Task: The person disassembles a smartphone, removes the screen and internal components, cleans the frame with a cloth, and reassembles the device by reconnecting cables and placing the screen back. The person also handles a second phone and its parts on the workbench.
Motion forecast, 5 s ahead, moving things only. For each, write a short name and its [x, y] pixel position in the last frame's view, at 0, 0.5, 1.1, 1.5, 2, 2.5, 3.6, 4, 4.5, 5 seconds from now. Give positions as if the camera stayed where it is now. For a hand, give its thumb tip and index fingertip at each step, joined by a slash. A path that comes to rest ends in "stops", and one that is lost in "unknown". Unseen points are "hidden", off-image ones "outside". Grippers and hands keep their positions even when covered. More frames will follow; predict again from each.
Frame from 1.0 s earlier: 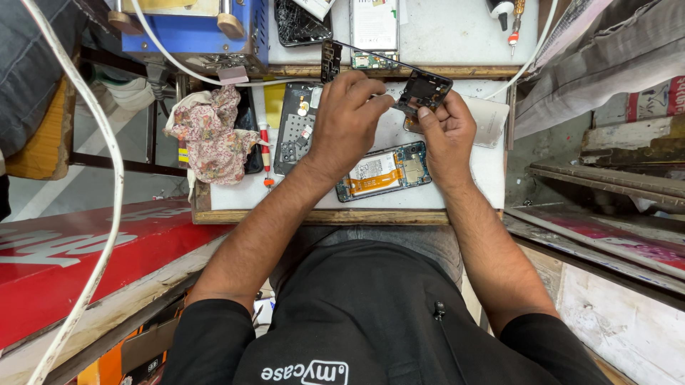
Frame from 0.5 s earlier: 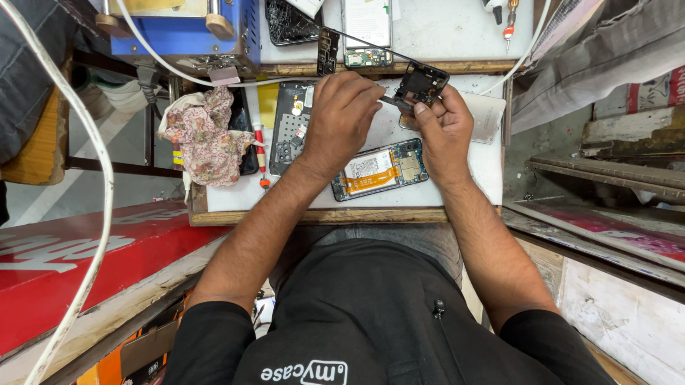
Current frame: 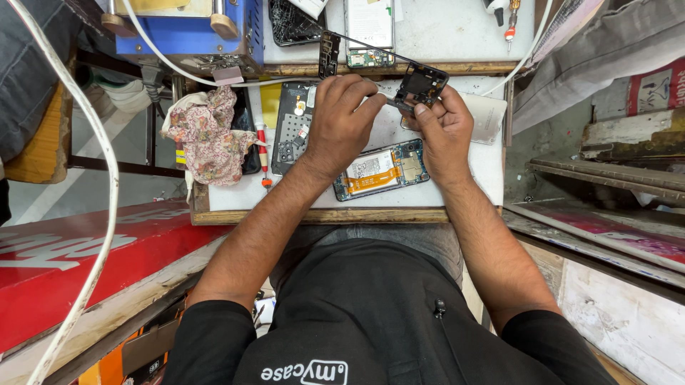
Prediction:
black phone mid-frame: [383, 72] [383, 72] [377, 79] [380, 78] [376, 81] [379, 79] [378, 80] [379, 87] [375, 88] [373, 82]
left hand: [374, 102]/[380, 97] [376, 100]/[381, 97] [374, 107]/[375, 101] [372, 108]/[378, 99] [374, 107]/[378, 98] [377, 109]/[377, 102] [370, 112]/[378, 106] [341, 108]/[345, 95] [328, 82]/[328, 66] [331, 80]/[329, 62]
right hand: [420, 108]/[422, 85] [420, 106]/[421, 84] [416, 109]/[417, 86] [418, 108]/[420, 85] [417, 108]/[417, 85] [417, 108]/[419, 85] [418, 108]/[420, 84] [419, 102]/[420, 88] [417, 102]/[420, 78] [444, 97]/[446, 77]

